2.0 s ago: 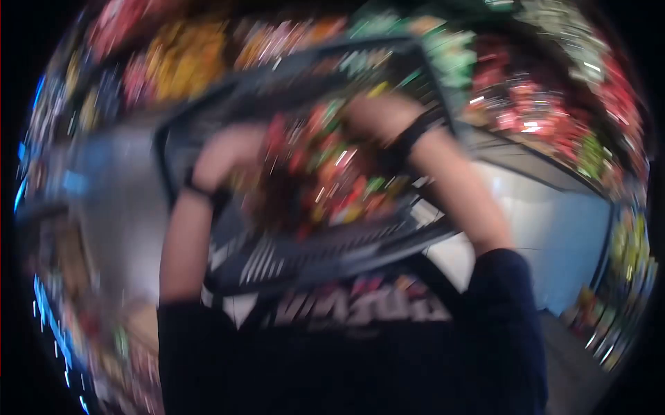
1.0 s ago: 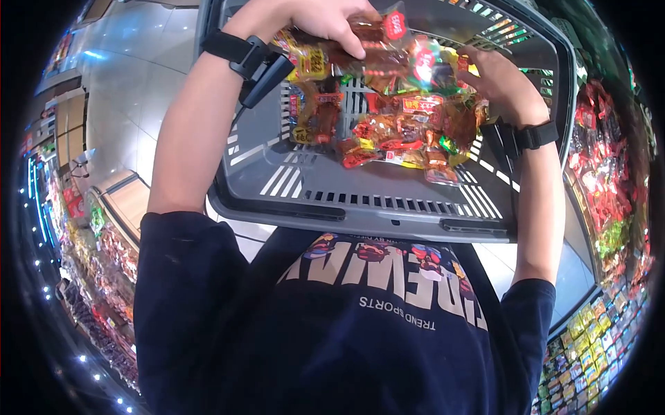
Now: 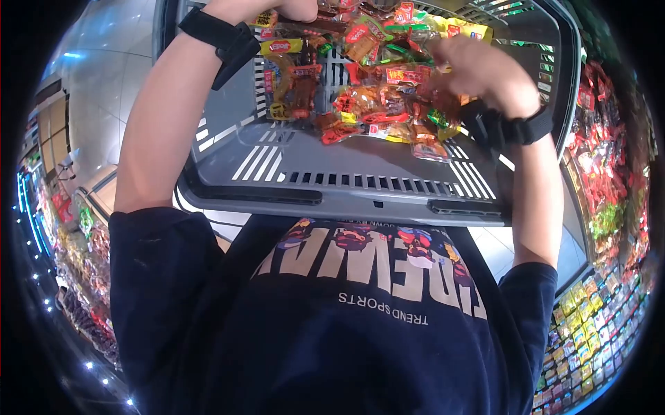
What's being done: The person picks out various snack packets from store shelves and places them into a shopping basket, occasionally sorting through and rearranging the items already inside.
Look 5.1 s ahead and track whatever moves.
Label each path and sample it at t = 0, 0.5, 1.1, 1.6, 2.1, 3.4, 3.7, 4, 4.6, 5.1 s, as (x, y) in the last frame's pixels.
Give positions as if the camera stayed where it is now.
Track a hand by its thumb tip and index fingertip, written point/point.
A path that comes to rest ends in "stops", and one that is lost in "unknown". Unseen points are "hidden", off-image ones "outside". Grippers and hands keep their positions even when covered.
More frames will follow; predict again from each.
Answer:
dark snack packet with red and yellow ends: (306, 16) (330, 20) hidden hidden hidden hidden hidden hidden hidden hidden
orange snack packet with red ends: (350, 130) (341, 122) (435, 74) (445, 58) (463, 33) (485, 72) (479, 49) (459, 11) (456, 9) (443, 9)
orange snack strip in clear wrapper: (363, 39) (363, 39) (363, 39) (363, 39) (363, 39) (395, 13) (399, 17) (391, 4) stops
left hand: (307, 8)/outside (306, 19)/(312, 12) (321, 66)/(323, 52) (316, 71)/(331, 61) outside (363, 39)/(365, 28) (383, 34)/(394, 12) (390, 60)/(409, 45) (330, 99)/(353, 88) (363, 94)/(380, 76)
right hand: (434, 76)/(433, 55) (374, 146)/(340, 126) (434, 78)/(433, 69) (448, 63)/(439, 46) (485, 22)/(473, 18) (493, 42)/(485, 39) (487, 15)/(479, 6) outside outside outside

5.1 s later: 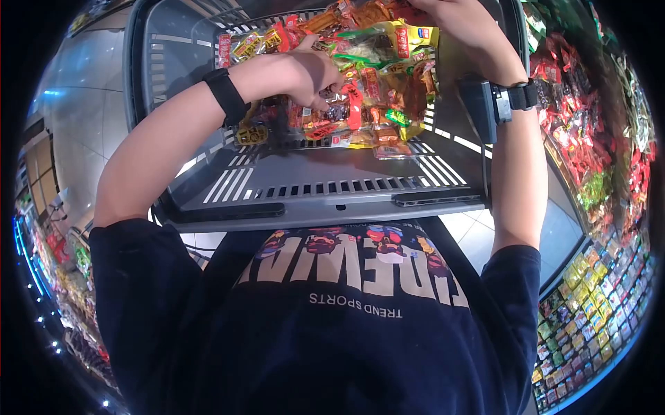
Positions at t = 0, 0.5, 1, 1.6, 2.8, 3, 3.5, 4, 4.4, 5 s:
orange snack packet with red ends: (379, 12) (335, 24) (335, 24) (335, 24) hidden hidden hidden hidden hidden hidden
orange snack stick packet with red label: hidden hidden hidden (378, 114) (391, 22) (419, 11) outside outside outside outside
clear snack packet with red top: hidden hidden (353, 79) (328, 53) outside (347, 4) (321, 27) (312, 28) (319, 21) (313, 19)
left hand: (318, 109)/(334, 89) (314, 112)/(344, 80) (310, 113)/(320, 96) (301, 72)/(286, 58) (357, 2)/(346, 20) (335, 1)/(319, 15) outside outside/(349, 12) outside/(348, 11) outside/(337, 8)
right hand: outside (403, 56)/(399, 47) (398, 117)/(388, 101) (382, 105)/(378, 95) outside outside outside outside outside outside

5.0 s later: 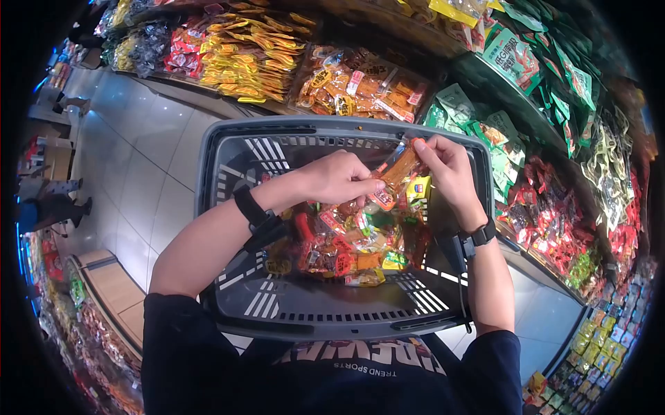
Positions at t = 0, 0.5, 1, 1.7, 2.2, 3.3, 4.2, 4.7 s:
orange snack stick packet with red label: (398, 173) (393, 169) (406, 220) (407, 219) (406, 211) hidden hidden hidden
clear snack packet with red top: (345, 213) (350, 185) (353, 196) (359, 199) hidden hidden hidden hidden
left hand: (380, 188)/(361, 201) (354, 188)/(338, 179) (335, 197)/(338, 160) (337, 199)/(332, 186) (337, 200)/(333, 192) (324, 244)/(322, 238) (335, 261)/(353, 244) (318, 256)/(337, 248)
right hand: (417, 142)/(418, 158) (414, 145)/(416, 152) (402, 206)/(406, 205) (405, 200)/(411, 200) (412, 192)/(417, 190) (386, 245)/(366, 227) (405, 201)/(399, 189) (381, 260)/(373, 234)

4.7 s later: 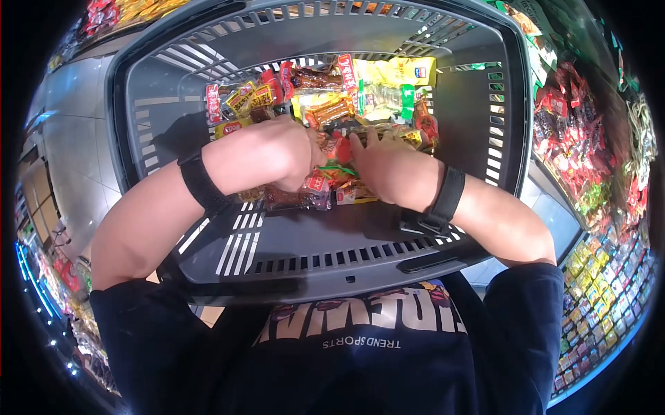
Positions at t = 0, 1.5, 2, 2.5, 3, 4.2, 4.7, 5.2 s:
gray plastic shopping basket: (327, 143) (327, 143) (327, 143) (327, 143) (327, 143) hidden hidden (151, 260)
left hand: (292, 179)/(318, 161) (316, 178)/(287, 174) (336, 235)/(328, 206) (313, 184)/(310, 144) (296, 163)/(266, 148) unknown
right hand: (379, 173)/(364, 137) (374, 194)/(366, 178) (411, 125)/(416, 111) (404, 126)/(404, 117) (392, 137)/(405, 129) unknown

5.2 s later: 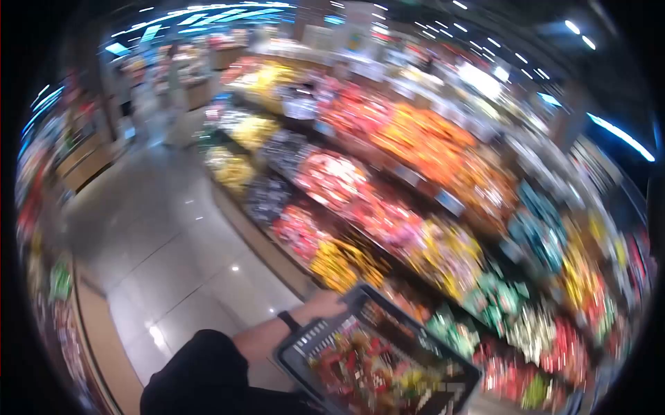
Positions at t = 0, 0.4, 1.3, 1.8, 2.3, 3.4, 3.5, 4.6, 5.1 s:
gray plastic shopping basket: (374, 368) outside outside outside outside outside outside outside outside
left hand: (344, 307)/(338, 307) (373, 363)/(365, 360) outside (470, 412)/(463, 409) outside outside outside outside outside
right hand: (453, 404)/(454, 407) outside unknown

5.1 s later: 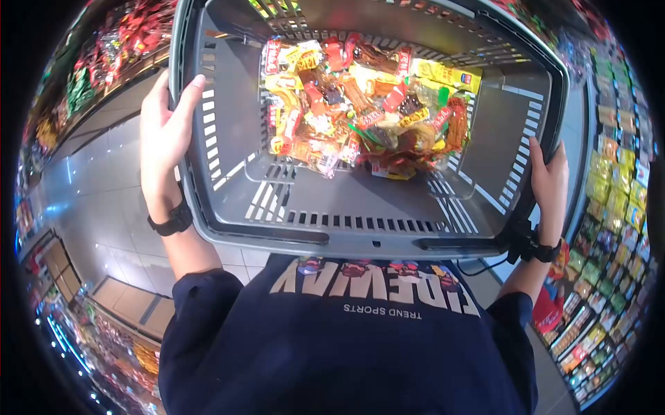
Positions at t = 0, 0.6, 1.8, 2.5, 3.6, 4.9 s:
gray plastic shopping basket: (369, 114) (369, 129) (390, 115) (355, 80) (360, 102) (360, 102)
small orange snack packet: hidden hidden hidden hidden (341, 86) (370, 27)
small orange snack packet with red label: hidden hidden hidden hidden (373, 78) (387, 64)
left hand: (200, 79)/(198, 75) (196, 106)/(195, 95) (197, 135)/(194, 121) (185, 101)/(183, 91) (328, 92)/(320, 84) (364, 23)/(373, 8)

